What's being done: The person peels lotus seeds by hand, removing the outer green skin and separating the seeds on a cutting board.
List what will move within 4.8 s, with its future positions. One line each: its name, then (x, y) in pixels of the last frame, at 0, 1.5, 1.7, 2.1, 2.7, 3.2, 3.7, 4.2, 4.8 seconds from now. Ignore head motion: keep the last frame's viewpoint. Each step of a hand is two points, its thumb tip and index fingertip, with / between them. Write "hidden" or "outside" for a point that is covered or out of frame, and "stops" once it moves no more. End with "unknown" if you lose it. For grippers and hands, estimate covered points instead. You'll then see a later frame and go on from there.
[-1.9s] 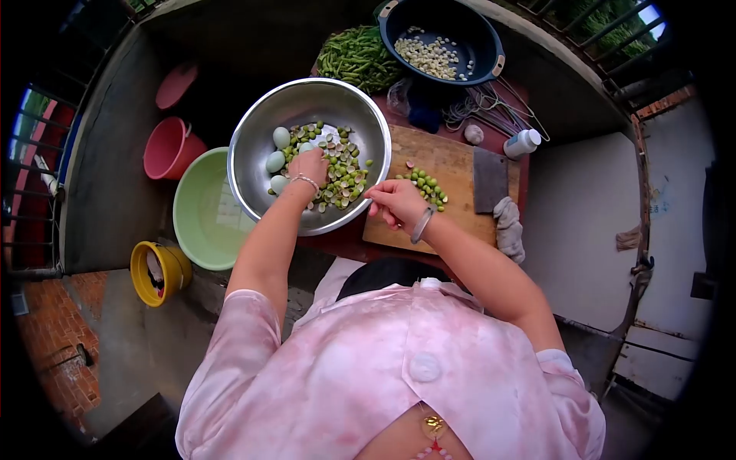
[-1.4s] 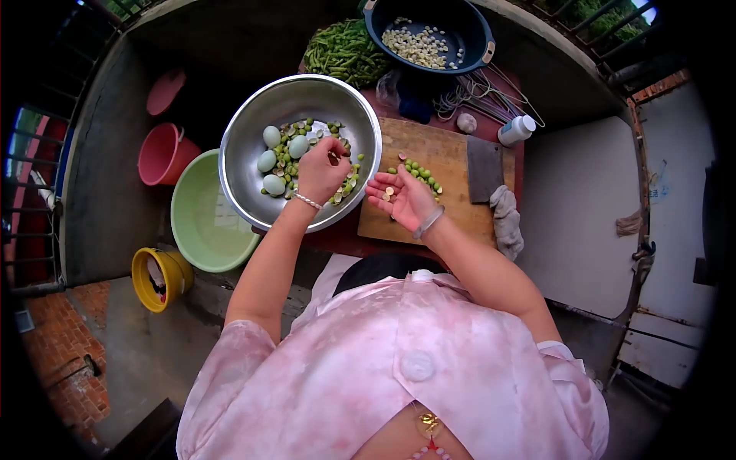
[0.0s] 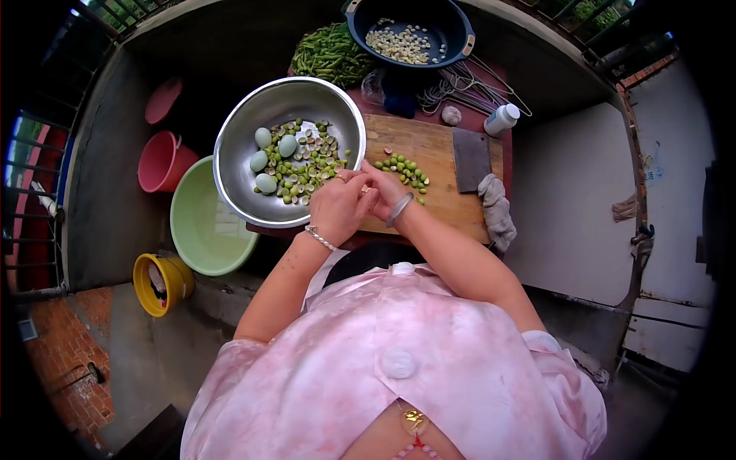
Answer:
left hand: (372, 191)/(368, 183) (373, 193)/(371, 212) (378, 198)/(377, 213) (381, 211)/(381, 222) (310, 174)/(309, 187) (318, 216)/(317, 200) (293, 205)/(296, 195) (301, 203)/(304, 191) (322, 214)/(324, 202)
right hand: (363, 160)/(344, 173) (382, 207)/(379, 197) (386, 208)/(382, 195) (395, 215)/(390, 203) (408, 165)/(406, 167) (406, 164)/(407, 166) (377, 162)/(377, 160) (350, 154)/(351, 156) (428, 148)/(423, 147)

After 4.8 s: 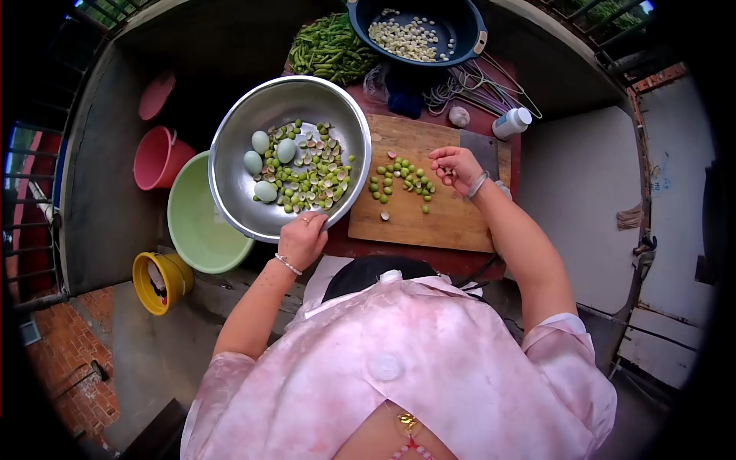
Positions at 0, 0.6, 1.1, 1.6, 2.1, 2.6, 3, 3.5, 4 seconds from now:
handful of peeled lotus kernels: (446, 174) (458, 192) hidden hidden hidden hidden hidden hidden hidden
green lotus seed half: hidden hidden hidden hidden hidden hidden hidden (420, 177) (432, 228)
left hand: (323, 229)/(325, 217) (413, 194)/(415, 189) (404, 187)/(407, 184) (403, 186)/(405, 185) (398, 197)/(396, 195) (404, 201)/(407, 196) (407, 198)/(408, 196) (420, 179)/(423, 195) (424, 231)/(430, 240)
right hand: (436, 157)/(430, 156) (458, 176)/(451, 180) outside/(465, 12) (440, 128)/(432, 126) (445, 177)/(441, 176) (427, 181)/(425, 175) (432, 181)/(431, 178) (422, 175)/(418, 172) (438, 236)/(434, 222)

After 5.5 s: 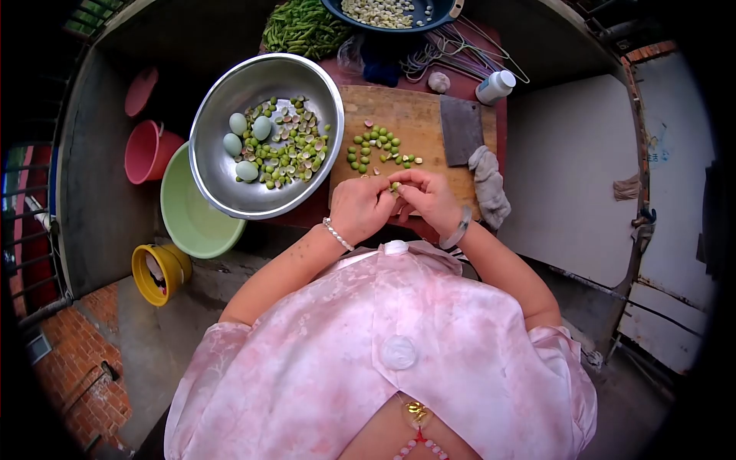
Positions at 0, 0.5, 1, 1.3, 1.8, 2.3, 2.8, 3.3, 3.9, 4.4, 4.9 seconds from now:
green lotus seed half: (396, 186) (404, 169) (379, 169) (348, 159) (308, 163) hidden hidden hidden hidden hidden hidden
green lotus seed half: hidden hidden hidden (413, 158) (417, 159) (389, 177) (390, 185) (395, 181) hidden hidden hidden
left hand: (388, 192)/(386, 193) (376, 184)/(376, 185) (381, 171)/(389, 175) (353, 161)/(357, 159) (312, 163)/(312, 160) (389, 180)/(385, 192) (387, 190)/(387, 204) (392, 188)/(385, 191) (310, 162)/(307, 165) (385, 177)/(376, 183) (390, 179)/(389, 194)
right hand: (401, 187)/(388, 182) (413, 169)/(401, 162) (388, 167)/(379, 150) (431, 146)/(425, 146) (420, 161)/(423, 157) (389, 180)/(391, 179) (403, 192)/(396, 182) (402, 171)/(394, 177) (411, 170)/(414, 168) (403, 170)/(406, 168) (399, 186)/(395, 179)

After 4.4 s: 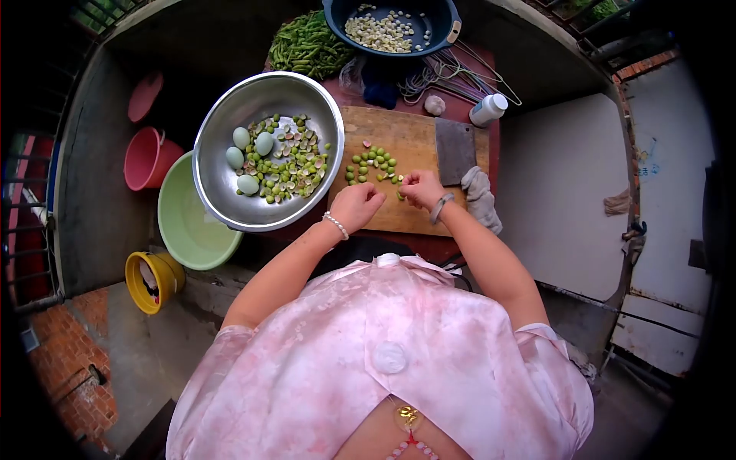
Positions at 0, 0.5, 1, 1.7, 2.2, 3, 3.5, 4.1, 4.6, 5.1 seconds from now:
green lotus seed half: (400, 194) (391, 197) (388, 201) (385, 197) (385, 186) hidden hidden hidden hidden hidden
green lotus seed half: hidden hidden hidden hidden hidden (401, 187) (386, 194) (393, 208) (389, 204) (387, 212)
left hand: (381, 195)/(373, 201) (387, 197)/(386, 210) (387, 205)/(391, 213) (384, 199)/(383, 203) (379, 187)/(376, 187) (329, 180)/(324, 184) (385, 196)/(387, 208) (390, 212)/(394, 222) (386, 206)/(392, 209) (383, 211)/(378, 213)
right hand: (399, 190)/(401, 188) (395, 203)/(391, 197) (394, 209)/(394, 199) (390, 192)/(385, 199) (394, 184)/(386, 183) (401, 197)/(407, 191) (388, 189)/(383, 193) (398, 216)/(393, 202) (392, 213)/(389, 197) (400, 193)/(395, 201)

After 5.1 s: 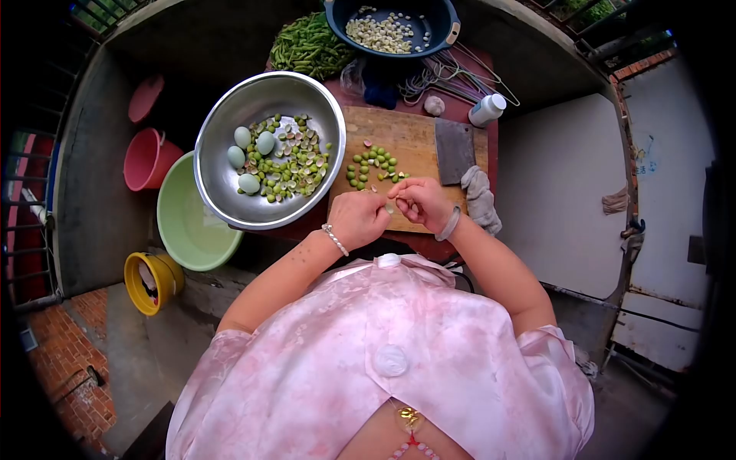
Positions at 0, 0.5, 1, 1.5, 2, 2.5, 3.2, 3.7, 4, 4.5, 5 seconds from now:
left hand: (384, 207)/(380, 209) (307, 178)/(305, 180) (337, 187)/(336, 185) (370, 193)/(366, 193) (389, 182)/(393, 200) (389, 187)/(391, 207) (312, 176)/(310, 177) (335, 180)/(335, 184) (351, 187)/(350, 190) (356, 193)/(354, 195) (367, 184)/(365, 195)
right hand: (401, 189)/(397, 197) (410, 178)/(410, 167) (409, 180)/(414, 178) (407, 174)/(409, 171) (394, 189)/(392, 190) (402, 187)/(396, 192) (399, 166)/(399, 164) (394, 170)/(396, 171) (390, 168)/(396, 168) (387, 174)/(391, 167) (375, 181)/(379, 175)

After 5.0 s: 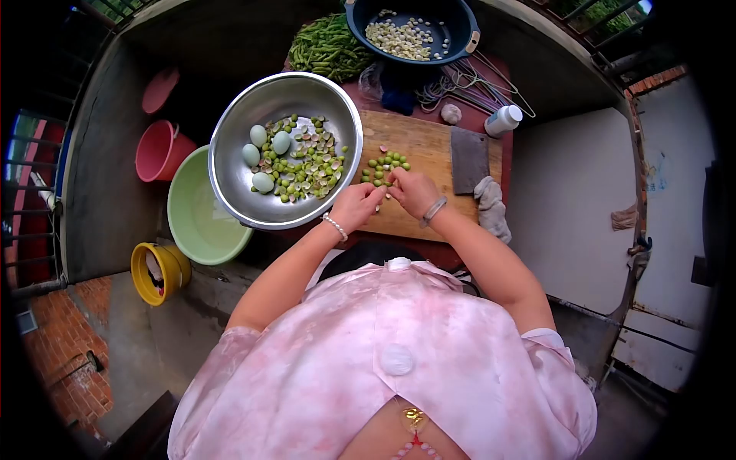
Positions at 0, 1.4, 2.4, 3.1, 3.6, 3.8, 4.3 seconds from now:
green lotus seed half: (388, 184) (399, 216) hidden (365, 189) hidden hidden hidden
left hand: (382, 191)/(379, 202) (395, 220)/(403, 227) (388, 208)/(382, 210) (357, 189)/(355, 195) (314, 184)/(316, 180) (318, 186)/(321, 182) (370, 189)/(369, 193)
right hand: (390, 188)/(394, 182) (403, 226)/(404, 209) (389, 207)/(389, 217) (412, 187)/(404, 192) (408, 164)/(410, 159) (405, 168)/(411, 161) (395, 165)/(395, 172)

